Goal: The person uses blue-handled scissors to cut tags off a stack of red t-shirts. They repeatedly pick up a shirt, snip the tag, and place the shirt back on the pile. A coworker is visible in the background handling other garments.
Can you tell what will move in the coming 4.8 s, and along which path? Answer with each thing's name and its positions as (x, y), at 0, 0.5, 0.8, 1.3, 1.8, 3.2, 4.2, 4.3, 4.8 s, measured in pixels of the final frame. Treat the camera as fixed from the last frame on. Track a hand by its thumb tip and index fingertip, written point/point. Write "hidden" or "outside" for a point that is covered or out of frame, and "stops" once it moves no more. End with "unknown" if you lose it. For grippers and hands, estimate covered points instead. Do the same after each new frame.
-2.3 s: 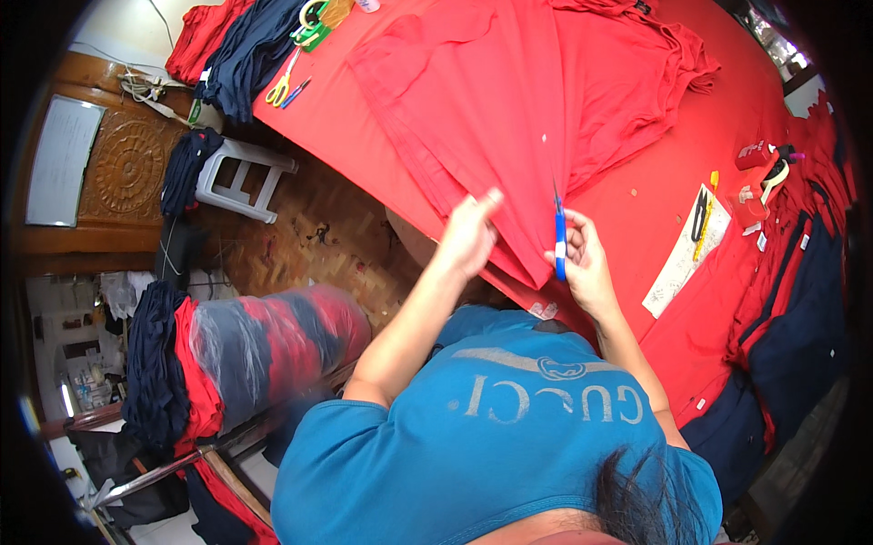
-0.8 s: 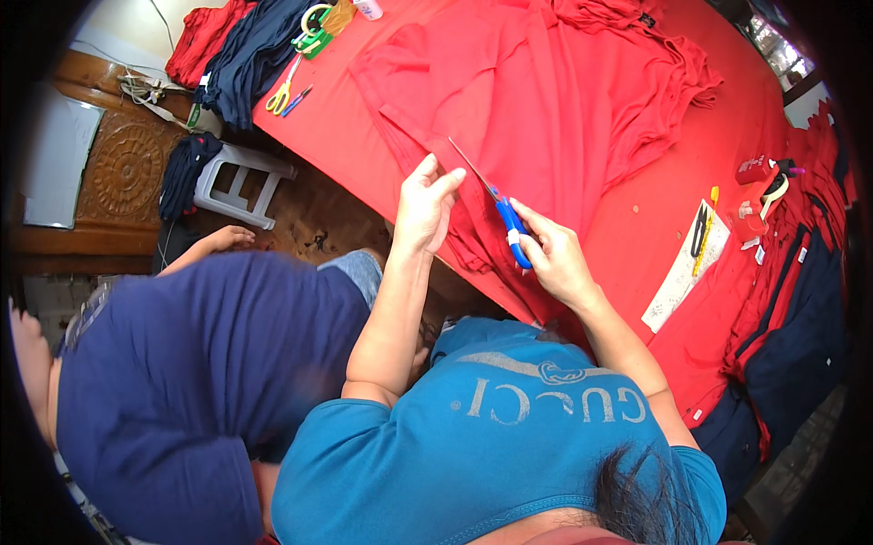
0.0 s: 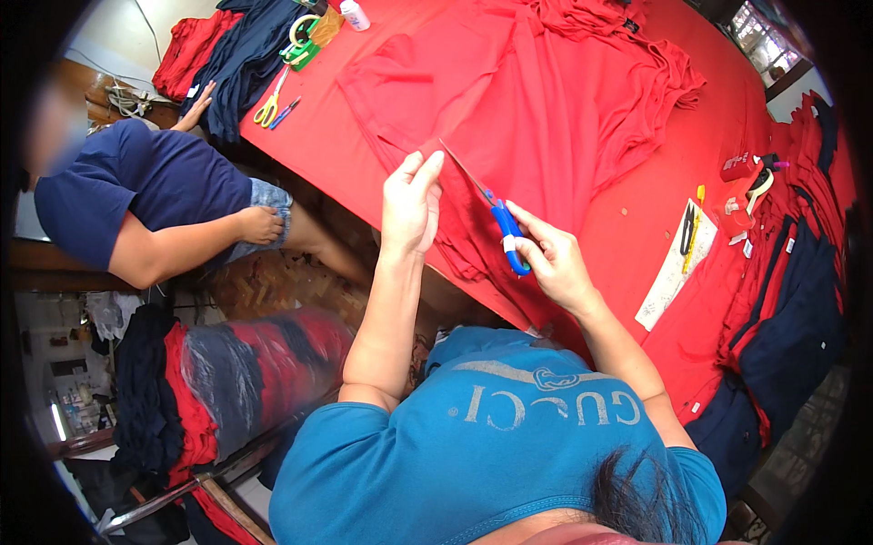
blue-handled scissors: (496, 208) (501, 212) (501, 220) (531, 248) (611, 288) (576, 271) (683, 81) (649, 79) outside
red t-shirt: (498, 123) (511, 126) (506, 128) (551, 131) (639, 206) (511, 216) (572, 262) (578, 262) (503, 143)
left hand: (444, 164)/(441, 139) (468, 186)/(460, 142) (476, 207)/(462, 147) (492, 222)/(481, 159) (569, 188)/(593, 198) (519, 241)/(527, 220) (590, 419)/(575, 422) (600, 468)/(596, 463) (238, 112)/(244, 79)
right hand: (512, 245)/(512, 207) (518, 253)/(517, 213) (511, 267)/(522, 215) (540, 276)/(539, 240) (598, 324)/(620, 286) (588, 315)/(603, 275) (656, 119)/(682, 84) (636, 105)/(659, 75) outside

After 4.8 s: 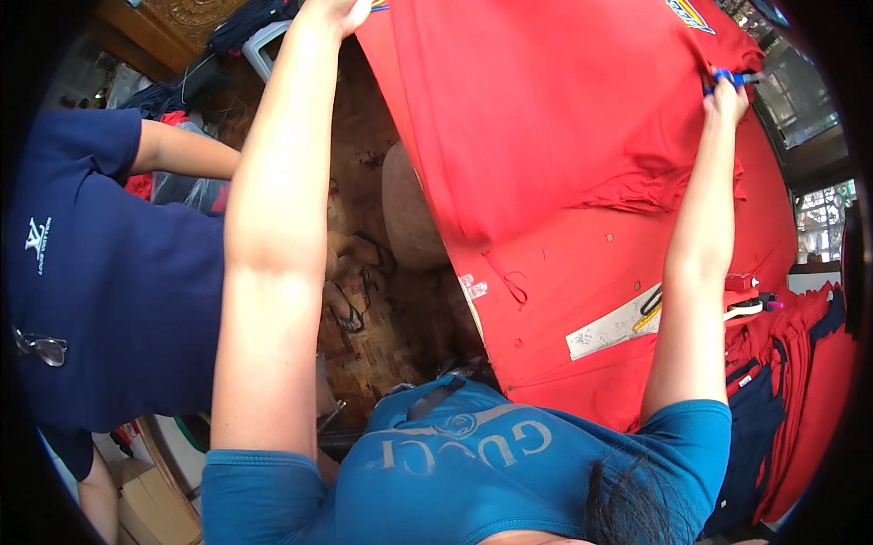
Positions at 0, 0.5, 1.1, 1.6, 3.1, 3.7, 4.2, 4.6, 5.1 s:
blue-handled scissors: (731, 79) (542, 87) (445, 124) (726, 226) (546, 322) (531, 267) (533, 333) (523, 316) (535, 299)
red t-shirt: (546, 109) (609, 104) (609, 104) (665, 121) (662, 219) stops
red t-shirt: hidden (473, 135) (473, 135) (523, 117) (489, 235) (505, 188) (520, 184) (541, 185) (554, 193)
left hand: outside (477, 129)/(472, 100) (426, 144)/(422, 131) (473, 178)/(466, 140) (475, 285)/(454, 286) (489, 273)/(497, 263) (494, 251)/(497, 201) (504, 223)/(511, 211) (519, 240)/(531, 213)
right hand: (715, 67)/(722, 67) (535, 101)/(551, 68) (451, 139)/(455, 92) (726, 214)/(732, 214) (537, 345)/(549, 317) (521, 285)/(548, 253) (516, 364)/(538, 331) (509, 352)/(541, 319) (523, 336)/(551, 301)

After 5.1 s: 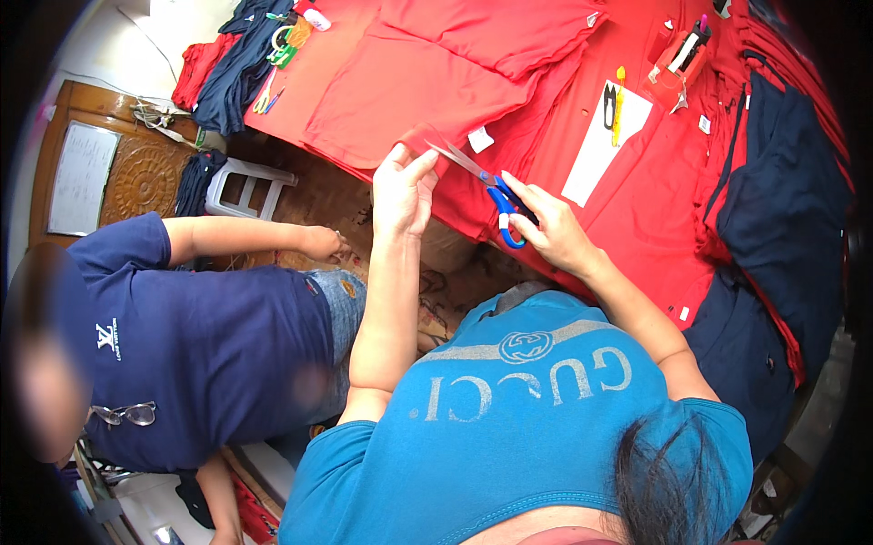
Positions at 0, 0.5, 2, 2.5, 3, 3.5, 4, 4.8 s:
blue-handled scissors: (492, 183) (489, 189) (488, 182) (489, 178) (481, 168) (470, 207) (533, 230) (511, 299)
red t-shirt: (416, 102) (419, 101) (428, 102) (426, 95) (418, 88) (418, 103) (404, 81) (389, 85)
left hand: (432, 151)/(427, 129) (431, 151)/(425, 131) (438, 149)/(433, 127) (430, 149)/(425, 128) (436, 146)/(433, 128) (411, 167)/(410, 158) (405, 113)/(405, 116) (404, 122)/(395, 124)
right hand: (514, 217)/(505, 173) (514, 218)/(499, 181) (513, 212)/(499, 176) (516, 209)/(503, 170) (507, 204)/(498, 158) (482, 230)/(474, 190) (537, 273)/(535, 217) (520, 339)/(511, 297)

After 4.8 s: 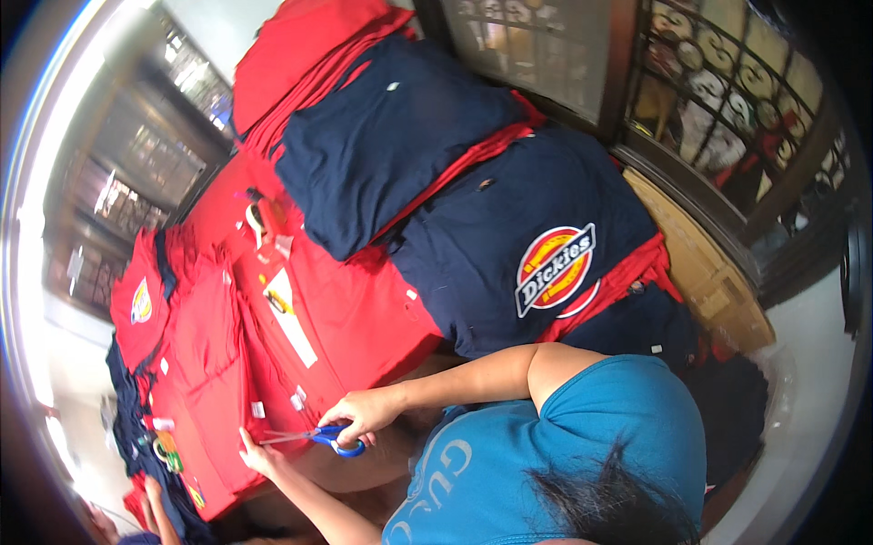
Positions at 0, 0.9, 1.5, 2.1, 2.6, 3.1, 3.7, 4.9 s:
blue-handled scissors: (316, 436) (277, 423) (272, 419) (278, 417) (279, 415) (279, 428) (275, 428) (261, 413)
left hand: (239, 430)/(241, 435) (238, 440)/(232, 436) (248, 433)/(238, 427) (251, 430)/(243, 425) (258, 430)/(248, 424) (237, 443)/(244, 431) (243, 434)/(240, 428) (233, 426)/(230, 421)
right hand: (342, 442)/(324, 434) (301, 426)/(276, 412) (294, 420)/(272, 407) (296, 414)/(278, 406) (297, 415)/(280, 404) (298, 432)/(283, 423) (293, 435)/(277, 417) (274, 409)/(263, 405)

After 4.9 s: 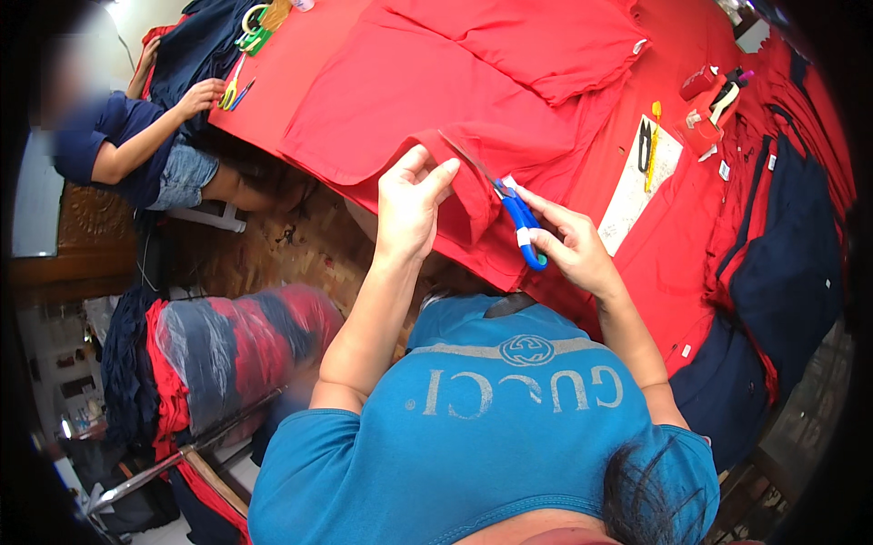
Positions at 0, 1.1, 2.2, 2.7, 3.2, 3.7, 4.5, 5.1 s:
blue-handled scissors: (505, 195) outside (550, 204) (527, 227) (542, 226) (400, 173) (338, 136) (330, 133)
red t-shirt: (423, 109) (428, 128) (400, 131) (412, 146) (400, 142) (403, 127) (382, 111) (368, 98)
left hand: (455, 158)/(454, 140) (506, 153)/(517, 157) (492, 235)/(505, 242) (284, 135)/(310, 120) (292, 127)/(305, 121) (311, 131)/(300, 115) (300, 128)/(296, 115) (298, 133)/(295, 112)
right hand: (534, 230)/(518, 192) outside (508, 241)/(557, 196) (527, 254)/(525, 217) (541, 247)/(544, 206) (394, 187)/(405, 152) (360, 155)/(355, 126) (354, 151)/(346, 124)

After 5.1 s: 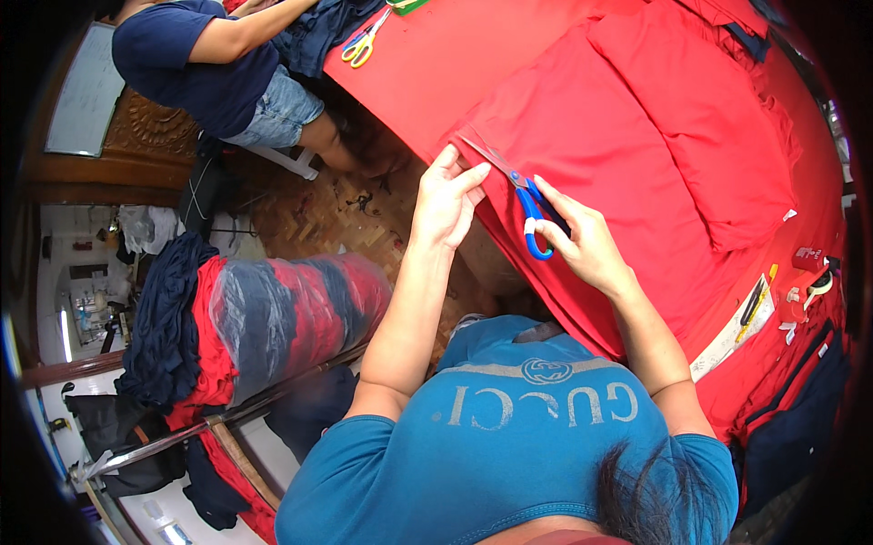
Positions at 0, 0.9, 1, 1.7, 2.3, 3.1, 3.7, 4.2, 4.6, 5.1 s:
blue-handled scissors: (520, 184) (523, 192) (522, 192) (672, 234) (636, 339) (631, 367) (692, 279) (635, 297) (628, 335) (635, 339)
red t-shirt: (580, 170) (583, 170) (582, 171) (583, 214) (582, 179) (597, 262) (584, 214) (593, 223) (620, 241) (629, 245)
left hand: (484, 167)/(482, 135) (482, 171)/(472, 138) (482, 172)/(472, 138) (441, 133)/(434, 138) (432, 95)/(412, 80) (554, 290)/(526, 303) (582, 220)/(580, 203) (598, 271)/(595, 248) (611, 308)/(619, 267) (620, 306)/(620, 272)
right hand: (545, 222)/(540, 181) (544, 232)/(537, 190) (541, 233)/(538, 187) (670, 264)/(682, 213) (635, 374)/(645, 335) (632, 384)/(635, 347) (677, 311)/(703, 276) (631, 336)/(648, 294) (626, 374)/(645, 334) (631, 374)/(650, 337)

